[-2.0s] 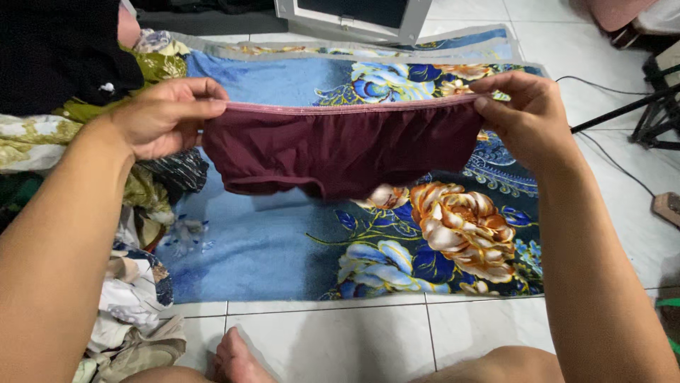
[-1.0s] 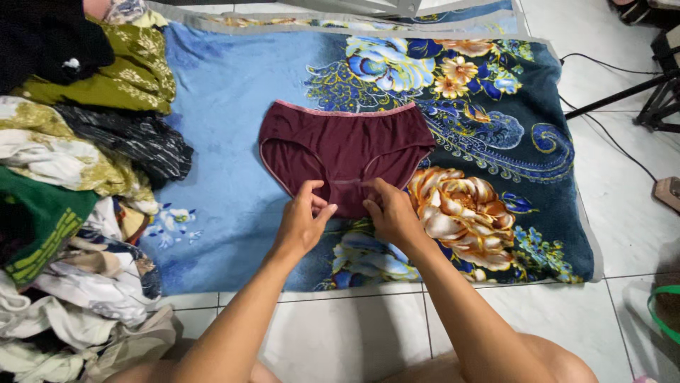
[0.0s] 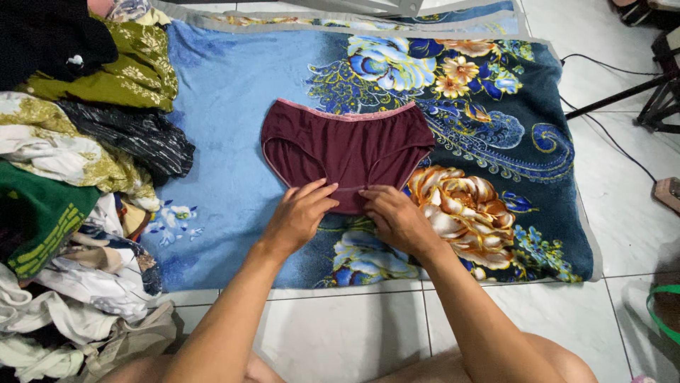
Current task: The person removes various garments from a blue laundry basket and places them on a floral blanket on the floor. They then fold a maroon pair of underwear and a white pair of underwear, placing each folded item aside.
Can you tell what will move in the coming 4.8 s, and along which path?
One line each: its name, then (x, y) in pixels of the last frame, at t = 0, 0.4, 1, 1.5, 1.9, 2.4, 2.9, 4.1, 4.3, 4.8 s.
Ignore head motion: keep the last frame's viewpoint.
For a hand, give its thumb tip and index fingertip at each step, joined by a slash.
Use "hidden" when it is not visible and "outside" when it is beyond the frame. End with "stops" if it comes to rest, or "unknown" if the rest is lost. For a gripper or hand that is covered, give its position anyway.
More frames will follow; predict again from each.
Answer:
maroon underwear with pink waistband: (347, 153) (348, 146) (350, 137) (344, 138) stops
left hand: (324, 211)/(335, 201) (331, 161)/(332, 156) (330, 121)/(317, 110) (328, 151)/(320, 119) (313, 136)/(301, 109) (314, 120)/(321, 110) (316, 125)/(318, 118) (313, 107)/(310, 98) (317, 126)/(309, 117) (303, 141)/(292, 126)
right hand: (373, 213)/(367, 206) (378, 160)/(378, 154) (379, 121)/(384, 112) (354, 151)/(362, 117) (366, 137)/(373, 116) (376, 121)/(379, 114) (375, 122)/(378, 118) (380, 108)/(384, 102) (383, 113)/(382, 107) (363, 151)/(363, 123)

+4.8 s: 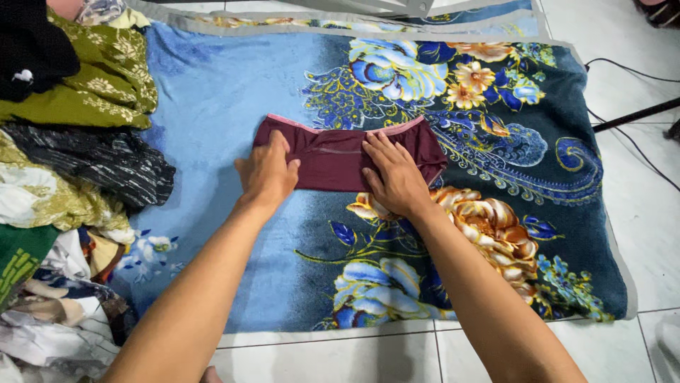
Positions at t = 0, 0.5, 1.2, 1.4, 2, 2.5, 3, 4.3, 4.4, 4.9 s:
maroon underwear with pink waistband: (345, 159) (346, 156) (347, 157) (347, 157) (351, 155) (348, 156) (344, 157) (393, 160) (400, 161) (398, 155)
left hand: (301, 161)/(288, 144) (328, 138)/(314, 124) (332, 128)/(318, 132) (329, 132)/(311, 127) (349, 173)/(334, 131) (354, 180)/(335, 133) (322, 167)/(303, 129) (414, 129)/(420, 127) (401, 135)/(403, 124) (365, 166)/(332, 138)
right hand: (366, 173)/(366, 143) (375, 141)/(381, 128) (373, 131)/(378, 131) (372, 132)/(383, 128) (371, 164)/(390, 128) (385, 150)/(404, 121) (354, 165)/(362, 128) (430, 130)/(409, 126) (423, 142)/(414, 123) (438, 145)/(457, 133)

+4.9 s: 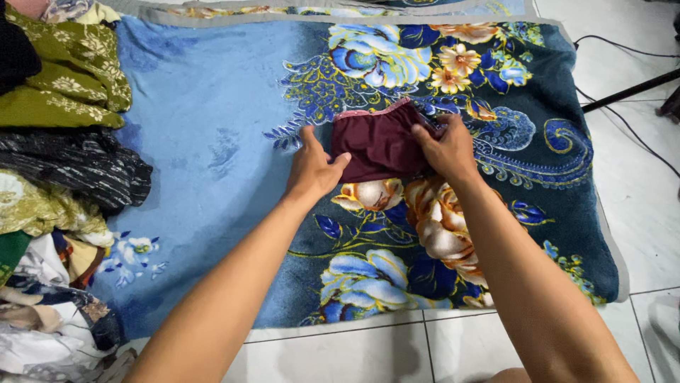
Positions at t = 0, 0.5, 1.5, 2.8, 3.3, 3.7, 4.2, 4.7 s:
maroon underwear with pink waistband: (379, 144) (351, 166) (346, 166) (352, 165) (341, 166) stops
left hand: (346, 157)/(311, 129) (312, 173)/(291, 144) (308, 193)/(307, 188) (355, 186)/(332, 133) (355, 193)/(328, 139) (338, 190)/(315, 138) (303, 168)/(286, 145) (322, 181)/(315, 150)
right hand: (421, 131)/(440, 118) (396, 158)/(407, 139) (390, 190)/(387, 186) (380, 132)/(390, 129) (355, 155)/(354, 134) (350, 165)/(363, 128) (349, 167)/(364, 128) (347, 170)/(351, 134)

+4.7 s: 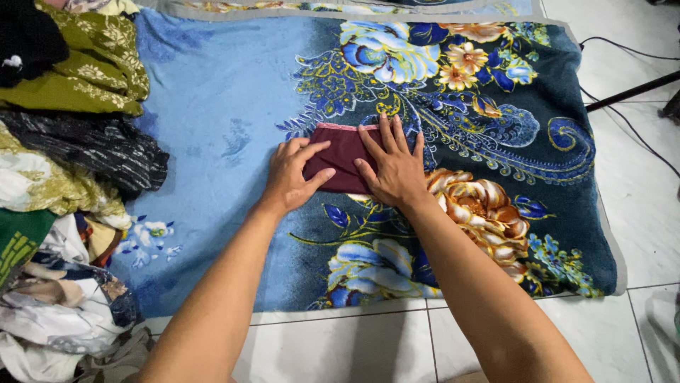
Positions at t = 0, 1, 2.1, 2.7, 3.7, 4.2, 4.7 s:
maroon underwear with pink waistband: (346, 159) (397, 158) (380, 160) (375, 160) (366, 175) (351, 165) (349, 165)
left hand: (332, 173)/(326, 142) (409, 162)/(399, 117) (383, 185)/(367, 132) (368, 149)/(351, 132) (341, 165)/(321, 142) (337, 176)/(319, 141) (339, 185)/(322, 146)
right hand: (357, 163)/(361, 128) (407, 140)/(410, 122) (388, 163)/(388, 127) (388, 162)/(388, 128) (385, 173)/(373, 155) (385, 157)/(393, 166) (386, 159)/(392, 162)

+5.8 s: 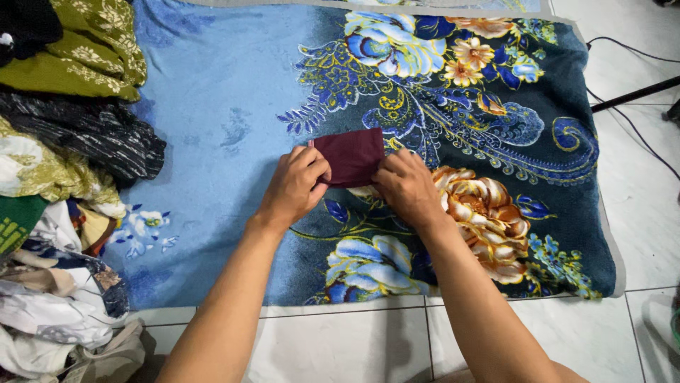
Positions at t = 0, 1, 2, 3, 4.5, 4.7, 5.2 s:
maroon underwear with pink waistband: (347, 157) (336, 159) (342, 145) (338, 173) (328, 178) stops
left hand: (328, 186)/(323, 178) (334, 177)/(313, 135) (316, 143)/(312, 128) (311, 152)/(305, 152) (316, 182)/(285, 160) (315, 181)/(291, 175) (315, 180)/(297, 176)
right hand: (377, 184)/(375, 179) (349, 164)/(362, 129) (375, 132)/(383, 123) (359, 149)/(358, 145) (340, 184)/(345, 147) stops

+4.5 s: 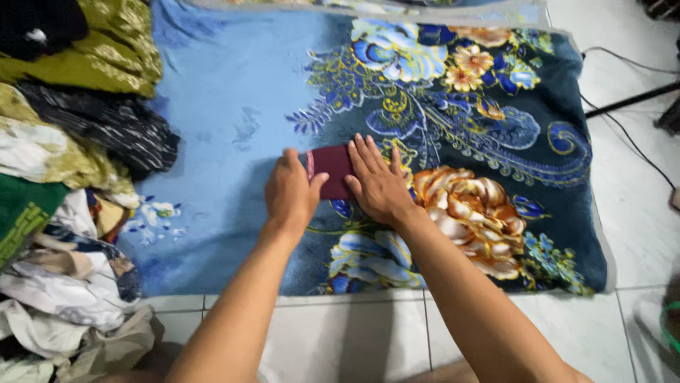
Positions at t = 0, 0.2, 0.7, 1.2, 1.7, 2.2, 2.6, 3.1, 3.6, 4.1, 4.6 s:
maroon underwear with pink waistband: (338, 172) (341, 173) (342, 171) (343, 172) (344, 167) (351, 174) (364, 173) (432, 179) (566, 206) (632, 240) outside
left hand: (326, 176)/(297, 155) (325, 176)/(302, 170) (324, 175)/(308, 171) (325, 175)/(313, 166) (328, 162)/(310, 141) (340, 168)/(338, 119) (351, 142)/(348, 115) (418, 154)/(415, 153) (562, 172)/(537, 179) (646, 210)/(615, 209) (674, 218)/outside
right hand: (349, 178)/(355, 143) (350, 178)/(355, 142) (352, 178)/(357, 142) (352, 178)/(356, 142) (352, 177)/(357, 141) (356, 171)/(366, 122) (372, 146)/(367, 141) (457, 149)/(452, 152) (608, 181)/(588, 182) (675, 228)/(649, 231) outside

